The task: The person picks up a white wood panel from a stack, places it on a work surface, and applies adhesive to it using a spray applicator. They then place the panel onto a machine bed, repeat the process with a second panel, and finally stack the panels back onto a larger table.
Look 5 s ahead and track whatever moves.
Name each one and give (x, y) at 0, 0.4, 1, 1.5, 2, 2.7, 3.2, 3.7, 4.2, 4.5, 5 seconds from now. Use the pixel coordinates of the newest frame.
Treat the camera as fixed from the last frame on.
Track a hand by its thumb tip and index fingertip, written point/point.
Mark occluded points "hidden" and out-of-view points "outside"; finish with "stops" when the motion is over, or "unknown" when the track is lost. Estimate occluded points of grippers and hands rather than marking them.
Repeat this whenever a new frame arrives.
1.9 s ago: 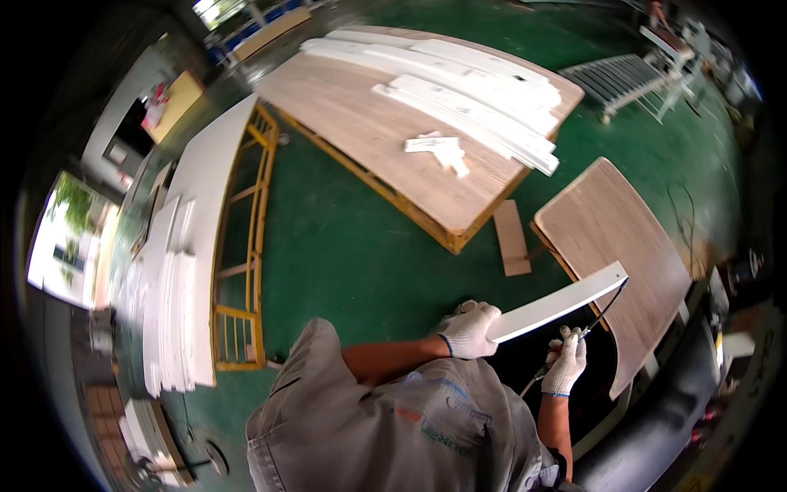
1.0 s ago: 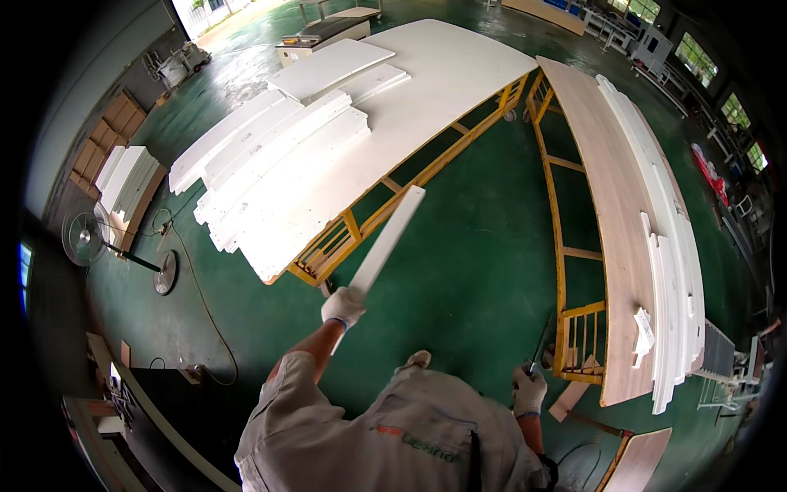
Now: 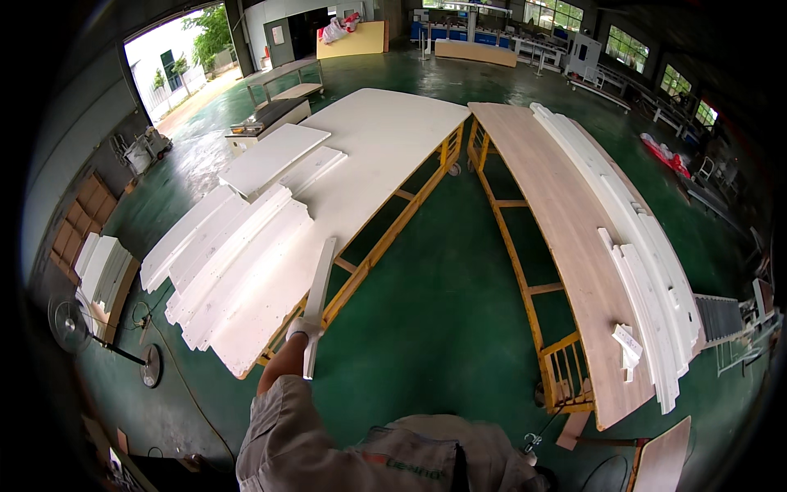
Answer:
plain white wood strip: (317, 298) (347, 248) (346, 174) (354, 164) hidden hidden hidden hidden hidden hidden hidden
air gun with long nozzle and hose: (531, 445) (531, 402) (485, 363) (440, 376) (410, 455) outside outside outside (623, 490) (651, 449) outside
long white drilled strip: hidden hidden hidden hidden hidden hidden hidden hidden (649, 332) (634, 350) (630, 401)
left hand: (320, 329)/(311, 324) (345, 284)/(330, 280) (336, 205)/(329, 201) (380, 279)/(385, 267) (443, 319)/(446, 312) (591, 351)/(611, 344) (578, 354)/(590, 344) (636, 407)/(653, 399) (638, 413)/(643, 409) (636, 435)/(641, 432) (622, 465)/(644, 461)
right hand: (518, 448)/(519, 453) (517, 409)/(516, 416) (478, 368)/(483, 373) (430, 372)/(434, 384) (408, 445)/(398, 445) outside outside outside (616, 489)/(616, 483) (642, 450)/(643, 443) outside

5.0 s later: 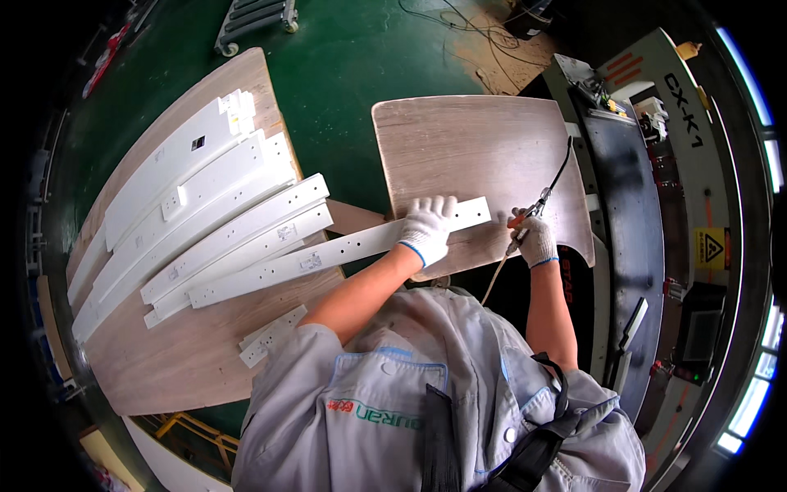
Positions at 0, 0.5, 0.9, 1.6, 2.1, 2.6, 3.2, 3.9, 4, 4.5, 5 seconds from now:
air gun with long nozzle and hose: (534, 210) (555, 277) (591, 298) (595, 291) (603, 288) (606, 287) (607, 289) (606, 290) (605, 283) (558, 210) (583, 211)
long white drilled strip: (334, 252) (445, 219) (580, 193) (590, 175) (584, 172) (584, 172) (579, 141) (586, 171) (585, 171) (587, 174) (582, 167)
long white drilled strip: hidden hidden hidden (589, 197) (590, 197) (582, 171) (575, 155) (584, 181) (583, 181) (581, 187) (577, 185)
left hand: (443, 244)/(450, 197) (467, 228)/(473, 200) (587, 204)/(587, 185) (574, 185)/(566, 171) (571, 208)/(574, 185) (555, 176)/(558, 155) (546, 156)/(553, 135) (573, 192)/(572, 166) (575, 193)/(574, 168) (477, 223)/(502, 174) (465, 221)/(484, 167)
right hand: (523, 223)/(518, 214) (555, 285)/(553, 276) (599, 304)/(598, 296) (609, 292)/(605, 288) (613, 282)/(612, 282) (614, 282)/(613, 283) (614, 283)/(615, 285) (613, 283)/(612, 283) (614, 277)/(612, 275) (581, 220)/(580, 219) (594, 211)/(595, 208)

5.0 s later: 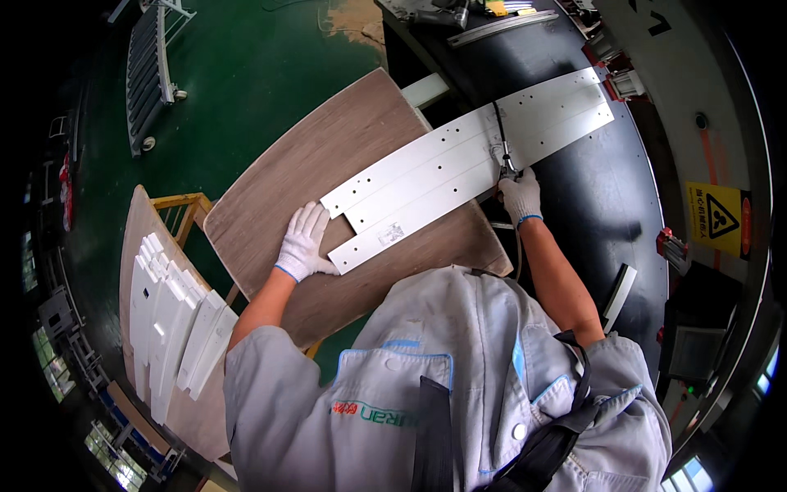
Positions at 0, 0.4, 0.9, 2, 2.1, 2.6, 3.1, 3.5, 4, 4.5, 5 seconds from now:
air gun with long nozzle and hose: (508, 165) (525, 146) (501, 143) (527, 126) (525, 128) (526, 121) (588, 172) stops
long white drilled strip: (453, 134) (467, 117) (480, 114) (474, 98) (469, 92) (455, 70) (445, 62) (442, 64) (451, 92) (464, 112) (464, 110)
long white drilled strip: (461, 156) (477, 136) (490, 132) (481, 116) (473, 112) (453, 87) (445, 79) (445, 84) (460, 112) (475, 134) (477, 132)
long white drilled strip: (470, 182) (485, 154) (491, 149) (502, 139) (496, 138) (480, 121) (468, 109) (466, 112) (482, 135) (493, 153) (492, 151)
short white wood block: (619, 298) (619, 298) (619, 298) (619, 298) (619, 298) (619, 298) (619, 298) (622, 290) (623, 206) (581, 77) (584, 77)
left hand: (332, 272)/(322, 212) (354, 261)/(346, 203) (367, 216)/(387, 181) (451, 195)/(450, 128) (453, 186)/(456, 118) (433, 171)/(445, 109) (440, 165)/(453, 108) (440, 156)/(447, 98) (463, 171)/(461, 110) (474, 179)/(460, 116) (476, 176)/(463, 115)
right hand: (502, 180)/(506, 172) (519, 162)/(521, 153) (490, 161)/(534, 152) (512, 142)/(543, 137) (514, 142)/(540, 136) (519, 145)/(526, 135) (584, 192)/(594, 185) (604, 289)/(623, 293) (611, 225)/(624, 221) (585, 99)/(592, 96) (587, 95)/(599, 93)

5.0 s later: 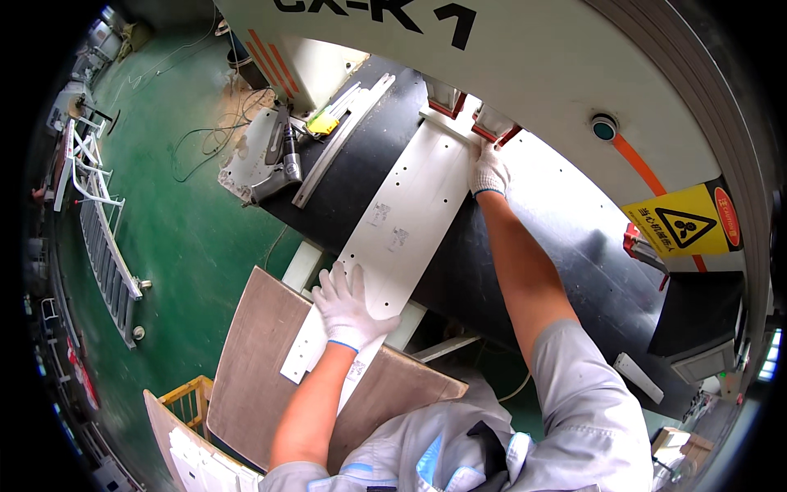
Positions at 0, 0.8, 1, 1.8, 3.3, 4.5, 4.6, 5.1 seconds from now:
air gun with long nozzle and hose: (512, 245) (512, 245) (512, 245) (527, 277) (530, 317) (531, 311) stops
long white drilled strip: (371, 228) (379, 217) (374, 217) (353, 217) stops
long white drilled strip: (395, 240) (401, 228) (397, 228) (375, 230) stops
long white drilled strip: (414, 256) (422, 245) (418, 245) (396, 249) stops
left hand: (393, 318)/(352, 265) (398, 312)/(358, 258) (396, 311)/(353, 257) (393, 306)/(347, 268) (346, 388)/(314, 374) (332, 386)/(301, 374) (330, 374)/(294, 362) (337, 368)/(298, 356)
right hand: (472, 146)/(485, 132) (599, 122)/(602, 112) (569, 159)/(587, 139) (521, 295)/(525, 290) (528, 304)/(516, 317) (521, 303)/(509, 312) stops

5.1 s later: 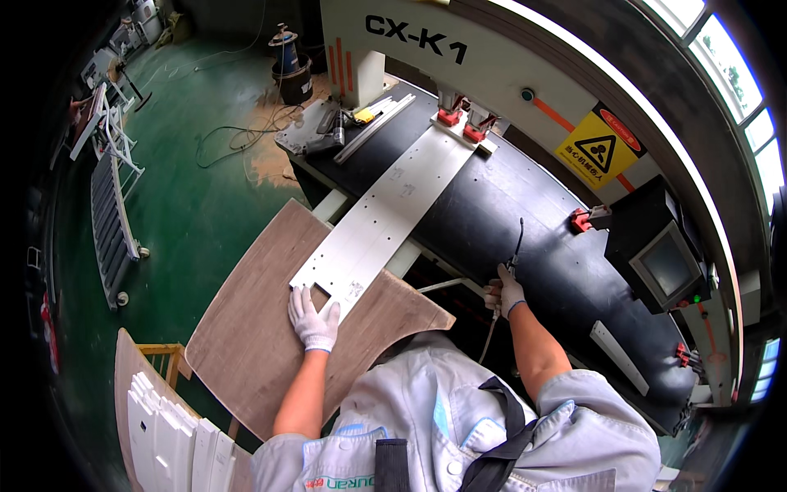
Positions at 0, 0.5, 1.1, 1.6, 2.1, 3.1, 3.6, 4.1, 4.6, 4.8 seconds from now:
air gun with long nozzle and hose: (510, 267) (510, 269) (510, 269) (508, 272) (497, 281) (490, 178) (504, 263) stops
left hand: (336, 306)/(304, 287) (336, 307)/(304, 289) (338, 303)/(306, 286) (366, 296)/(323, 260) (370, 261)/(351, 211) (387, 259)/(362, 211) (388, 257)/(364, 210) (356, 317)/(344, 286) (345, 305)/(321, 284) (349, 311)/(328, 286)
right hand: (501, 265)/(491, 283) (500, 265)/(492, 283) (500, 267)/(492, 285) (498, 269)/(490, 286) (489, 275)/(482, 289) (479, 176)/(468, 191) (496, 265)/(490, 279) stops

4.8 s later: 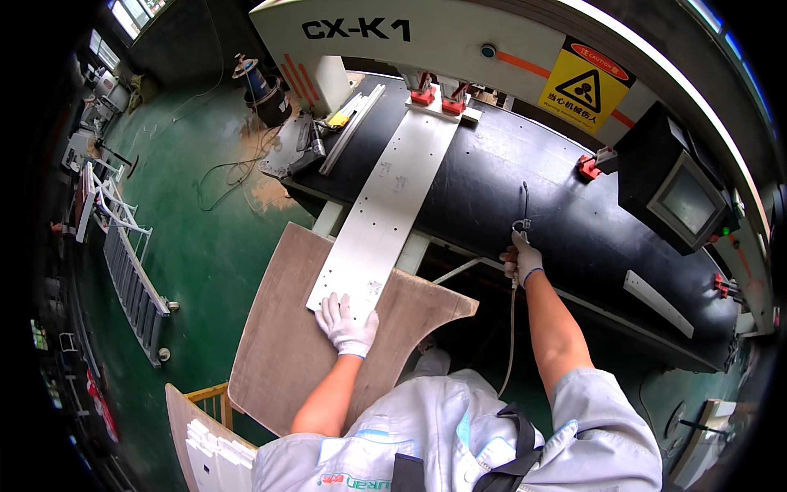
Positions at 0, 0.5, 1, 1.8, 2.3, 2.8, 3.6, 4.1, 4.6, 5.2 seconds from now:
air gun with long nozzle and hose: (521, 234) (469, 346) (450, 382) (477, 399) (476, 375) (505, 346) (505, 268) (455, 212) (493, 207) (408, 375)
long white drilled strip: (366, 194) (366, 194) (366, 194) (366, 194) (366, 194) (366, 194) (375, 197) (380, 274) (336, 299) (297, 344)
long white drilled strip: (385, 203) (385, 203) (385, 203) (385, 203) (385, 203) (385, 203) (393, 204) (398, 282) (346, 319) (315, 333)
long white drilled strip: (403, 214) (403, 214) (403, 214) (403, 214) (403, 214) (403, 214) (412, 213) (414, 298) (353, 341) (331, 320)
short white wood block: (443, 111) (443, 111) (443, 111) (443, 111) (443, 111) (443, 111) (443, 111) (465, 193) (555, 207) (555, 207)
left hand: (373, 316)/(347, 296) (375, 306)/(360, 286) (378, 304)/(361, 283) (377, 298)/(363, 279) (377, 308)/(360, 286) (402, 248)/(361, 205) (402, 252)/(362, 213) (393, 369)/(353, 324) (271, 364)/(269, 334) (363, 348)/(307, 361)
right hand: (514, 232)/(509, 249) (461, 353)/(456, 366) (440, 388)/(441, 400) (465, 406)/(465, 418) (468, 382)/(471, 390) (496, 351)/(502, 358) (499, 281)/(509, 287) (457, 224)/(472, 203) (495, 218)/(503, 217) (411, 390)/(414, 390)

